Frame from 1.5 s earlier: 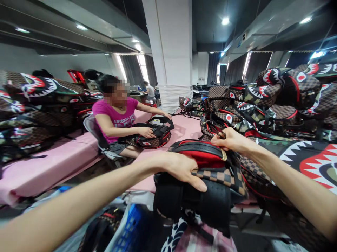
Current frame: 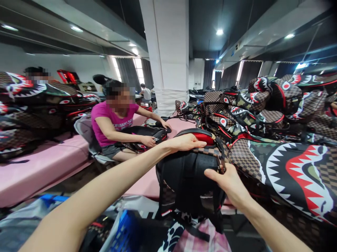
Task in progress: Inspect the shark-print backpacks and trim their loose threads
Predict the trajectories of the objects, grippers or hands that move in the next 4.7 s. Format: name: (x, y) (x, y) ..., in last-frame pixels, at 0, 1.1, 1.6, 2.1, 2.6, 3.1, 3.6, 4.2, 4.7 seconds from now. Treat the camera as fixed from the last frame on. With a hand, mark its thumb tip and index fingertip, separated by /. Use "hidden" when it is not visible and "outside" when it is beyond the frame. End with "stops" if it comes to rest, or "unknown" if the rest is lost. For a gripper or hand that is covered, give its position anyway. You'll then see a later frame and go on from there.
checkered shark-print backpack: (192, 175) (198, 174) (196, 173) (195, 175) (194, 174) (193, 174) (194, 173) (192, 171) (200, 173)
small thread snips: (222, 168) (224, 170) (223, 169) (225, 172) (234, 162) (230, 158) (242, 161) (222, 164) (240, 166)
left hand: (208, 144)/(191, 150) (215, 154)/(213, 155) (215, 159)/(214, 160) (217, 152)/(218, 152) (217, 151)/(217, 153) (217, 153)/(216, 154) (217, 149)/(216, 153) (165, 161)/(167, 174) (185, 184)/(186, 184)
right hand: (205, 168)/(205, 167) (212, 170)/(217, 175) (210, 168)/(215, 173) (212, 167)/(217, 175) (232, 162)/(232, 160) (229, 158)/(229, 156) (230, 161)/(230, 157) (207, 168)/(207, 169) (228, 175)/(229, 179)

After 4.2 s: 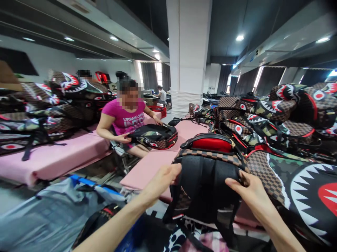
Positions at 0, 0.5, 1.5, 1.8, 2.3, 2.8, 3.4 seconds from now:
checkered shark-print backpack: (208, 181) (216, 184) (202, 212) (201, 208) (201, 211) (201, 214) (202, 214)
small thread snips: (243, 179) (265, 185) (224, 197) (223, 196) (226, 204) (229, 214) (233, 225)
left hand: (182, 165)/(182, 179) (200, 193)/(200, 193) (193, 185)/(201, 192) (192, 184)/(201, 189) (186, 200)/(197, 208) (182, 219)/(190, 225) (183, 219)/(191, 224)
right hand: (226, 181)/(224, 181) (250, 193)/(249, 197) (216, 196)/(219, 203) (216, 193)/(218, 200) unknown

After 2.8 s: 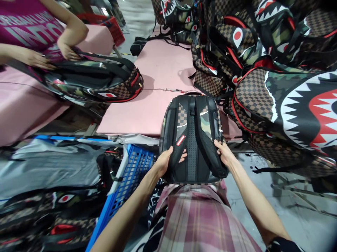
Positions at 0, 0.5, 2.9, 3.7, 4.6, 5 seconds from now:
checkered shark-print backpack: (192, 140) (192, 140) (197, 124) (197, 128) (198, 135) (196, 133)
small thread snips: (218, 135) (221, 143) (225, 110) (232, 121) (231, 124) hidden
left hand: (174, 147)/(183, 148) (175, 146)/(183, 148) (206, 82)/(209, 83) (217, 88)/(208, 90) (188, 127)/(192, 115) (176, 95)/(176, 98)

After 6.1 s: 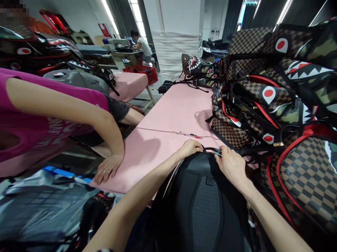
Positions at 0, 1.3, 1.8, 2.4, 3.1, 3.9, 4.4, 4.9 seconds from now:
checkered shark-print backpack: (203, 210) (201, 209) (201, 209) (197, 235) outside outside outside outside
small thread snips: (217, 153) hidden hidden hidden (166, 220) (172, 234) (176, 251) outside
left hand: (202, 150)/(203, 151) (198, 148)/(199, 151) (179, 150)/(181, 148) (180, 145)/(182, 152) (152, 207)/(154, 205) (147, 228)/(146, 230) outside outside
right hand: (218, 155)/(222, 151) (204, 149)/(205, 152) (206, 151)/(206, 150) (167, 206)/(166, 190) (156, 220)/(159, 214) (150, 245)/(163, 228) outside outside

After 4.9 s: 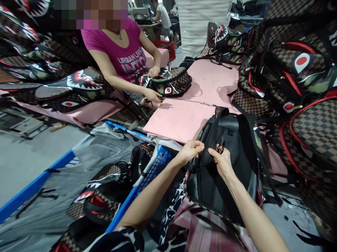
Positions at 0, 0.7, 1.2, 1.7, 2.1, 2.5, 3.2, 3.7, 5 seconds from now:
checkered shark-print backpack: (222, 168) (224, 169) (225, 168) (226, 168) (226, 166) (227, 166) (229, 169) (231, 170) (234, 173)
small thread snips: (220, 148) (222, 151) (225, 151) (227, 153) (231, 159) (233, 165) (233, 168) (236, 170) (232, 178)
left hand: (207, 148)/(205, 150) (209, 151)/(207, 151) (211, 152)/(208, 151) (206, 157)/(209, 159) (213, 168)/(212, 164) (218, 170)/(213, 170) (218, 173)/(212, 177) (219, 175)/(216, 177) (218, 173)/(213, 179)
right hand: (209, 149)/(218, 153) (211, 151)/(219, 156) (213, 152)/(221, 156) (215, 153)/(217, 151) (220, 161)/(224, 165) (220, 166)/(224, 171) (221, 167)/(226, 173) (224, 171)/(226, 177) (220, 179)/(223, 183)

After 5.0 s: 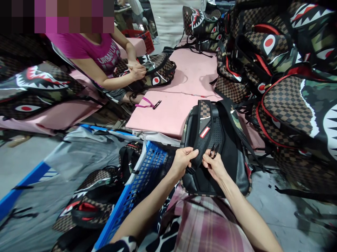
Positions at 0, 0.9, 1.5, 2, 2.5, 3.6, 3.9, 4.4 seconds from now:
small thread snips: (213, 153) (214, 155) (216, 157) (215, 149) (197, 142) (208, 148) (210, 147) (208, 149)
left hand: (200, 150)/(197, 158) (200, 152)/(196, 161) (202, 154)/(196, 163) (193, 154)/(194, 152) (184, 148)/(184, 149) (195, 153)/(194, 157) (196, 152)/(196, 152) (196, 153)/(196, 153)
right hand: (203, 155)/(207, 159) (202, 157)/(207, 163) (204, 159)/(209, 165) (203, 151)/(204, 156) (190, 144)/(191, 144) (196, 150)/(206, 154) (199, 150)/(207, 154) (196, 155)/(206, 157)

